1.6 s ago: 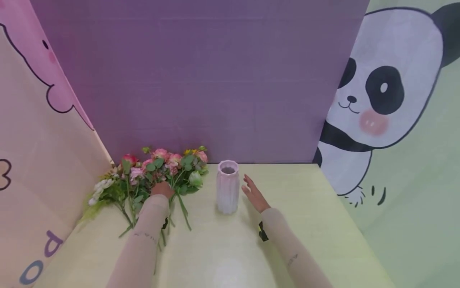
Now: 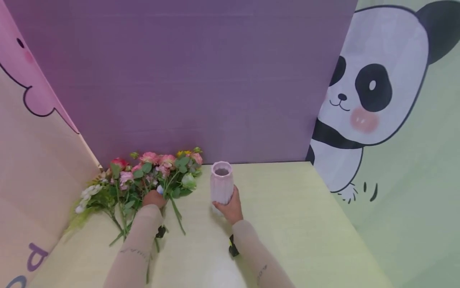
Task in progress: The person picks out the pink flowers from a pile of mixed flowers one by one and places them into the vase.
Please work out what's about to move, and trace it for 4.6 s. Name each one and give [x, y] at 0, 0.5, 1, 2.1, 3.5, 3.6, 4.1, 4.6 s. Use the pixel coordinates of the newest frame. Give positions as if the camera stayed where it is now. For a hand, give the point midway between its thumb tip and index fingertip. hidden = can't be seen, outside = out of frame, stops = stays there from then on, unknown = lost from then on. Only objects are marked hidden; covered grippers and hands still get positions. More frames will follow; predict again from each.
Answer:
coral pink flower stem with green bud: [170, 176] [170, 173] [169, 169] [166, 164] [194, 168] [198, 168] [212, 175] [215, 176]
left hand: [162, 200] [164, 198] [164, 192] [163, 186] [200, 200] [203, 202] [214, 207] [218, 209]
right hand: [223, 193] [223, 193] [223, 193] [226, 192] [213, 208] [212, 210] [213, 210] [216, 212]

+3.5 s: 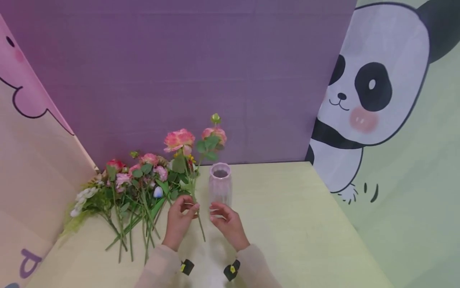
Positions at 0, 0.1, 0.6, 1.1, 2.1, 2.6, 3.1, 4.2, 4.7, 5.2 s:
coral pink flower stem with green bud: [193, 170] [196, 170] [211, 177] [214, 178] [231, 176] [239, 169] [247, 151] [258, 120] [263, 115] [258, 118]
left hand: [199, 203] [202, 204] [213, 210] [217, 212] [218, 212] [200, 220] [185, 226] [176, 223] stops
right hand: [212, 210] [211, 212] [212, 212] [215, 215] [222, 212] [229, 205] [235, 187] [239, 149] [242, 143] [240, 148]

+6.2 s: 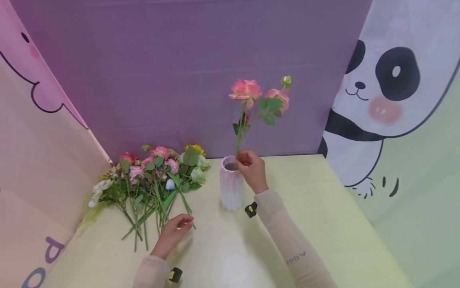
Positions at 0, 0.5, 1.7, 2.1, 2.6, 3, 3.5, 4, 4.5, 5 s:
coral pink flower stem with green bud: [245, 126] [242, 129] [231, 149] stops
pink flower stem with pink bud: [155, 169] [155, 169] [155, 169] [155, 169] [155, 169] [155, 169] [155, 169] [157, 169] [161, 169] [168, 165]
left hand: [194, 221] [195, 222] [191, 220] [183, 214] [167, 209] [163, 208] [167, 205] [168, 203] [172, 204] [180, 206]
right hand: [237, 158] [237, 161] [244, 160] [251, 168] [254, 180] [253, 189] [252, 198] [251, 200] [253, 203] [250, 205]

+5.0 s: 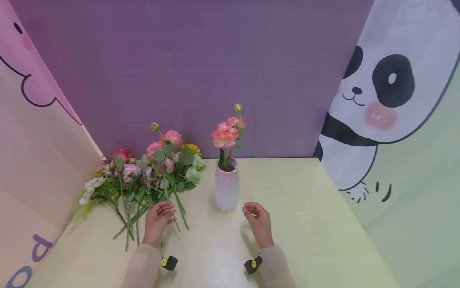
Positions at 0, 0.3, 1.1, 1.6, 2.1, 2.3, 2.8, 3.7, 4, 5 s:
pink flower stem with pink bud: [163, 165] [168, 163] [193, 164] [222, 171] [236, 169] [242, 169] [255, 174] [261, 176] [263, 176] [269, 159]
left hand: [174, 206] [178, 207] [191, 209] [209, 211] [222, 210] [227, 212] [235, 216] [240, 218] [237, 220] [202, 219]
right hand: [244, 207] [242, 211] [235, 213] [230, 213] [228, 210] [229, 208] [234, 208] [242, 207] [244, 205] [249, 187]

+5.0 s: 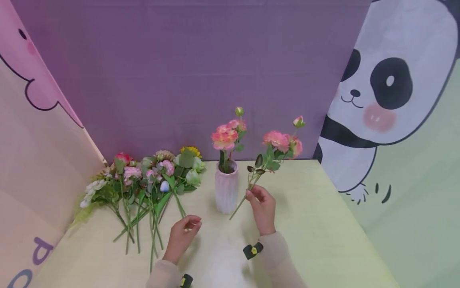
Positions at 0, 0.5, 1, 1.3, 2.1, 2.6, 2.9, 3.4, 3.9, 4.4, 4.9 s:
pink flower stem with pink bud: [269, 161] [275, 149] [277, 138] [278, 134] [276, 127] [277, 120] [278, 117] [280, 116] [274, 118] [264, 126] [253, 131]
left hand: [202, 221] [191, 220] [187, 222] [183, 222] [161, 217] [151, 217] stops
right hand: [249, 189] [252, 176] [254, 166] [254, 162] [252, 154] [252, 148] [253, 145] [253, 144] [250, 147] [244, 154] [238, 160]

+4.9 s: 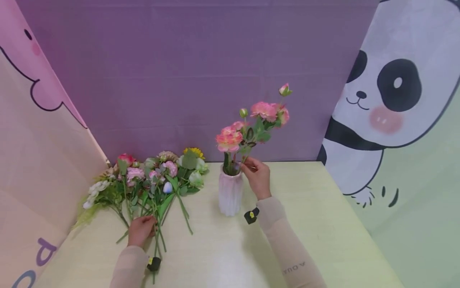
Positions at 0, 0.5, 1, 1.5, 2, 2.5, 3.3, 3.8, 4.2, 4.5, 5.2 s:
light pink flower stem with bud: [159, 184] [158, 184] [159, 184] [160, 183] [162, 182] [168, 180] [181, 175] [187, 172] [194, 171] [196, 172] [214, 179]
left hand: [155, 218] [156, 218] [158, 217] [165, 216] [165, 215] [170, 215] [185, 218] [192, 217] [197, 218] [200, 218] [214, 221]
right hand: [243, 162] [240, 164] [242, 164] [245, 165] [249, 174] [247, 186] [238, 200] [224, 213] [217, 215] [217, 215] [217, 218]

